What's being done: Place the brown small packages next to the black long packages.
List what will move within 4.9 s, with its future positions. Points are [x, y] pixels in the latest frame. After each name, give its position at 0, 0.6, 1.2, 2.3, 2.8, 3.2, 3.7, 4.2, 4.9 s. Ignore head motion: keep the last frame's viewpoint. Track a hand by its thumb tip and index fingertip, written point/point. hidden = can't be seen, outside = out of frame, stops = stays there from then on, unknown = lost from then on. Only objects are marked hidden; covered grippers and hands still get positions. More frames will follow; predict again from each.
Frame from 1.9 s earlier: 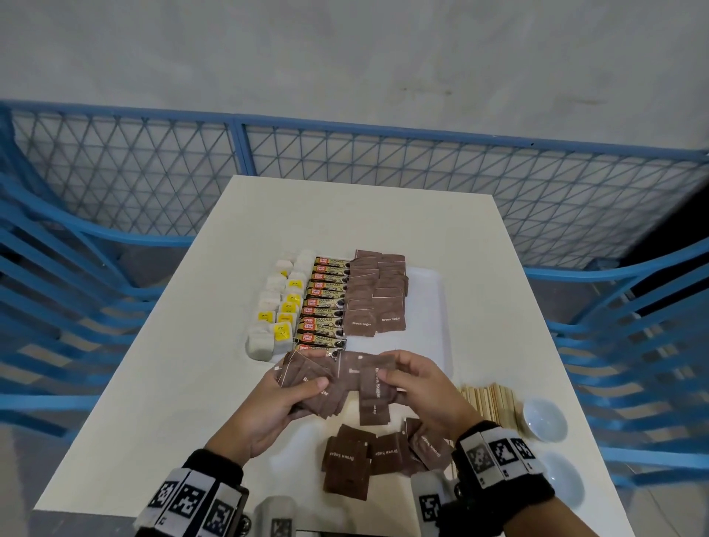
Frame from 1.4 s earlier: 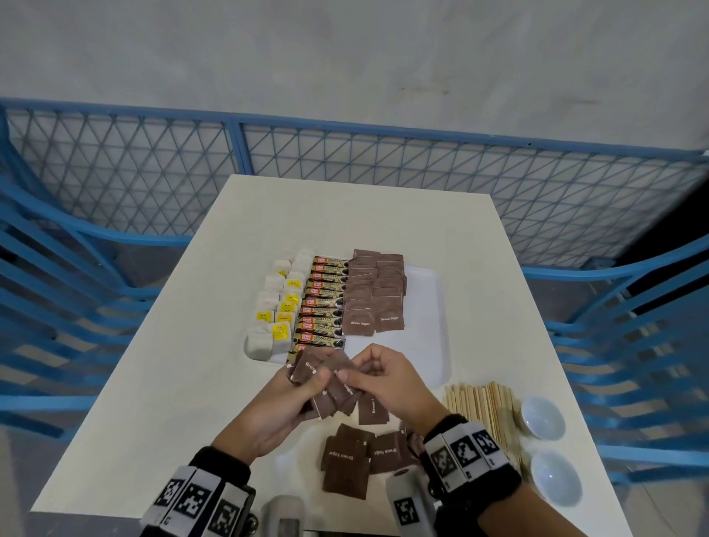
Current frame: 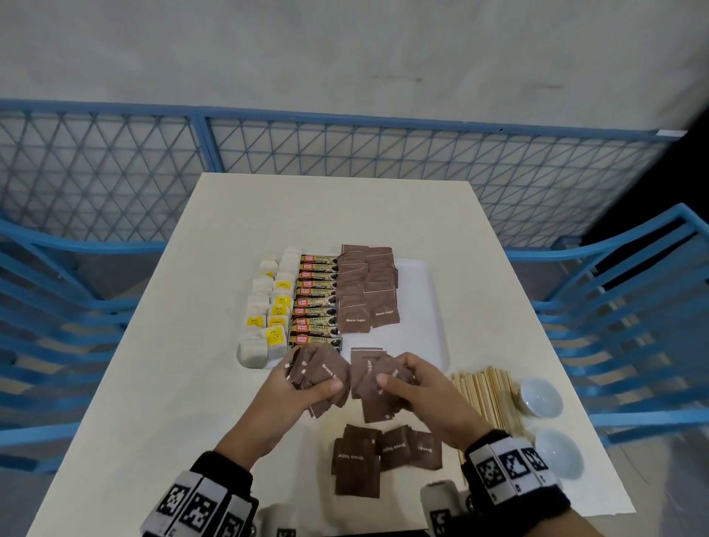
fanned bunch of brown sugar packets: [316, 374] [290, 375] [272, 353] [294, 353] [302, 350] [296, 355] [286, 358] [287, 357] [311, 349]
brown sugar packet: [383, 379] [341, 388] [382, 346] [359, 307] stops
brown sugar packet: hidden hidden hidden hidden [332, 342] [336, 346] [384, 315] [383, 313] [386, 305]
left hand: [344, 388]/[329, 350] [301, 378]/[303, 356] [286, 350]/[282, 330] [303, 351]/[303, 335] [321, 342]/[316, 329] [313, 353]/[317, 343] [296, 354]/[296, 339] [297, 351]/[299, 338] [319, 339]/[322, 326]
right hand: [378, 379]/[386, 378] [351, 380]/[340, 384] [388, 354]/[393, 350] [343, 317]/[348, 323] [334, 353]/[332, 336] [337, 352]/[338, 346] [394, 318]/[396, 318] [391, 312]/[397, 314] [331, 342]/[336, 334]

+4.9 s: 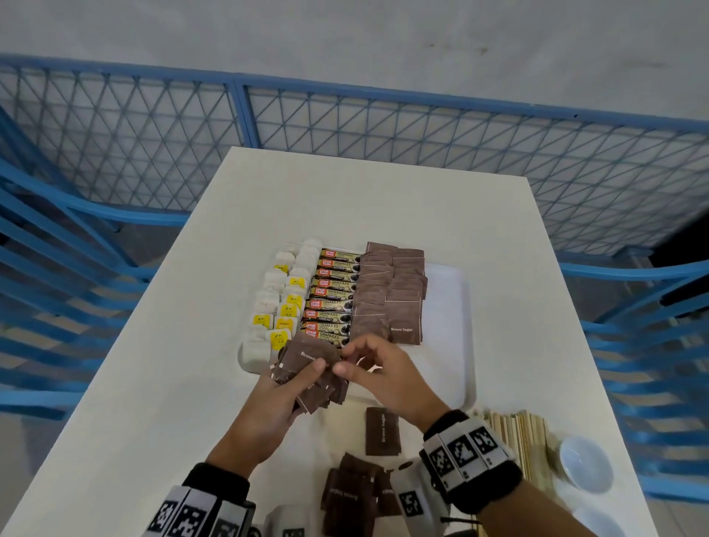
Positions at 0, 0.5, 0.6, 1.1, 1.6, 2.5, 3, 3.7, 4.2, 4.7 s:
fanned bunch of brown sugar packets: [310, 371] [316, 385] [311, 384] [303, 386] [306, 382] [308, 378] [303, 379] [306, 373] [311, 389] [312, 389]
brown sugar packet: hidden [347, 347] [370, 342] [405, 336] [404, 335] [405, 334] hidden hidden hidden hidden
brown sugar packet: hidden hidden hidden hidden hidden [362, 360] [409, 345] stops
brown sugar packet: hidden hidden hidden hidden hidden hidden hidden hidden [319, 358] [350, 352]
left hand: [321, 361]/[327, 344] [330, 383]/[331, 357] [324, 381]/[325, 353] [316, 382]/[317, 355] [320, 378]/[320, 351] [312, 366]/[315, 347] [306, 368]/[310, 349] [309, 369]/[316, 345] [318, 376]/[321, 359] [318, 384]/[325, 361]
right hand: [334, 366]/[341, 357] [365, 347]/[370, 343] [386, 342]/[390, 338] [420, 332]/[424, 333] [416, 328]/[424, 320] [377, 360]/[376, 359] [422, 350]/[426, 350] [364, 352]/[371, 352] [331, 370]/[338, 369] [357, 358]/[357, 355]

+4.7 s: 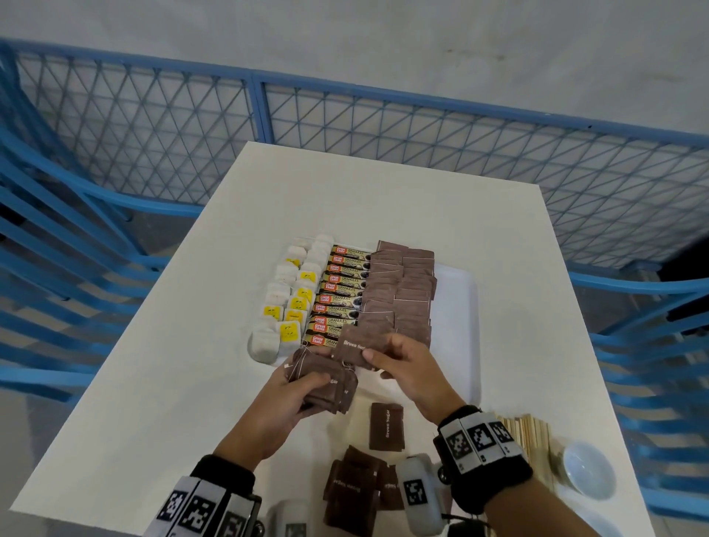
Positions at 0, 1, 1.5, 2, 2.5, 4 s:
fanned bunch of brown sugar packets: [321, 380] [314, 369] [315, 376] [310, 371] stops
brown sugar packet: [359, 345] [375, 343] hidden hidden hidden hidden
brown sugar packet: hidden [320, 363] [343, 358] [380, 353] [376, 353] hidden
left hand: [327, 376]/[335, 353] [317, 368]/[325, 341] [322, 375]/[331, 348] [317, 372]/[322, 340] [322, 367]/[323, 339] [317, 378]/[322, 355]
right hand: [366, 352]/[366, 350] [369, 338]/[382, 333] [348, 355]/[352, 352] [385, 355]/[394, 350] [379, 354]/[392, 352] [380, 363]/[390, 355]

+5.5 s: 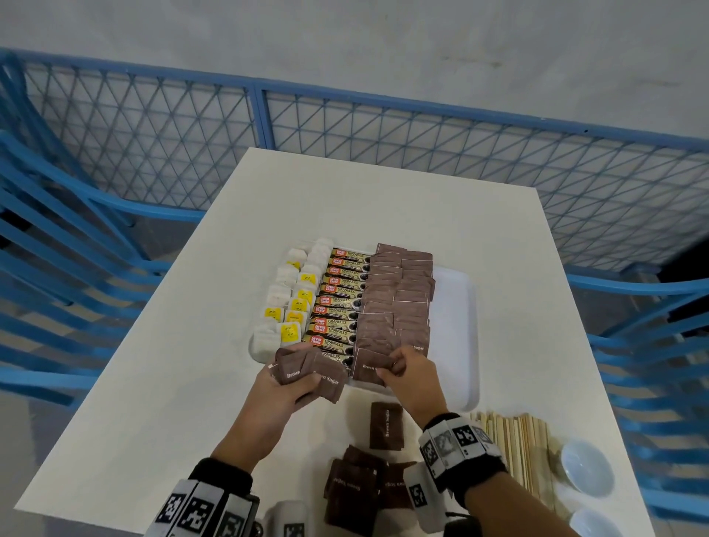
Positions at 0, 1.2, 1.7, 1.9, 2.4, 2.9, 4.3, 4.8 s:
fanned bunch of brown sugar packets: [310, 371] [325, 377] [319, 373] [320, 372] [322, 370] [319, 377] [329, 369] [371, 366]
brown sugar packet: hidden [401, 344] [415, 348] [414, 348] [415, 349] hidden hidden hidden
brown sugar packet: hidden hidden hidden hidden [346, 366] [412, 348] hidden hidden
brown sugar packet: hidden hidden hidden hidden hidden hidden [401, 341] [420, 358]
left hand: [317, 377]/[318, 346] [328, 383]/[338, 358] [323, 380]/[330, 362] [327, 377]/[333, 359] [336, 375]/[342, 359] [324, 380]/[333, 362] [326, 358]/[345, 351] [360, 368]/[368, 355]
right hand: [379, 368]/[388, 361] [412, 346]/[420, 345] [417, 352]/[428, 352] [417, 352]/[430, 349] [350, 365]/[349, 357] [418, 348]/[420, 346] [410, 349]/[410, 346] [432, 358]/[434, 354]

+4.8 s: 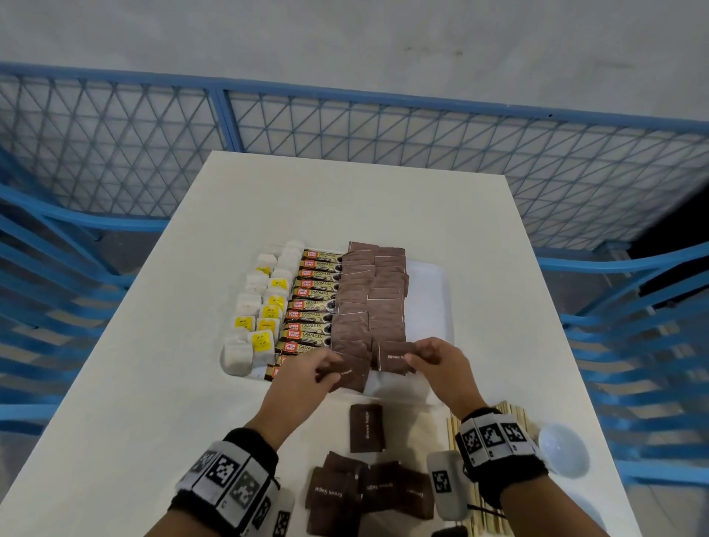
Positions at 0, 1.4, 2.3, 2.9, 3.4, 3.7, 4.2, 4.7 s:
stack of brown sugar packets: [335, 494] [340, 507] [364, 472] [370, 443] [319, 407] [324, 402] [308, 408] [315, 415]
small pile of brown sugar packets: [397, 489] [384, 497] [411, 531] [423, 464] [369, 417] hidden hidden hidden
left hand: [335, 372]/[343, 359] [344, 521]/[356, 456] [367, 466]/[366, 444] [370, 444]/[370, 426] [332, 397]/[348, 373] [325, 398]/[322, 371] [318, 404]/[319, 377] [324, 414]/[335, 393]
right hand: [408, 355]/[410, 351] [377, 484]/[383, 448] [404, 497]/[399, 464] [413, 439]/[414, 427] [358, 392]/[366, 386] [347, 399]/[351, 390] [358, 380]/[368, 377] [358, 393]/[365, 392]

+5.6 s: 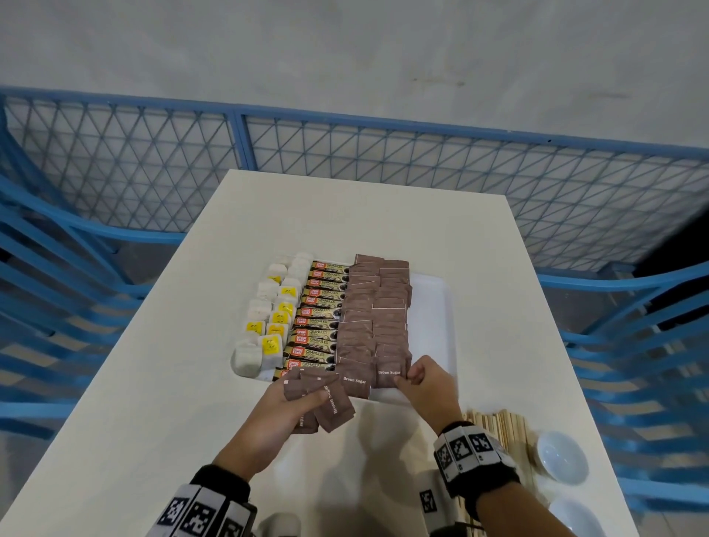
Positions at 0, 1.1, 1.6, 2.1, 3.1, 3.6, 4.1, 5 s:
stack of brown sugar packets: [318, 400] [317, 399] [303, 404] [310, 396] [305, 384] [303, 383] [316, 385] [307, 394]
brown sugar packet: hidden [351, 409] [394, 378] [387, 381] hidden hidden hidden hidden
brown sugar packet: hidden hidden hidden hidden [317, 382] [315, 381] [333, 383] [388, 385]
left hand: [327, 395]/[332, 376] [337, 406]/[336, 385] [312, 396]/[321, 382] [307, 389]/[327, 372] [315, 384]/[316, 360] [311, 381]/[315, 360] [321, 391]/[324, 365] [313, 395]/[316, 372]
right hand: [397, 377]/[412, 379] [355, 405]/[362, 401] [396, 382]/[408, 381] [385, 380]/[406, 361] [389, 376]/[385, 376] [388, 385]/[393, 376] [348, 377]/[350, 386] [390, 389]/[395, 377]

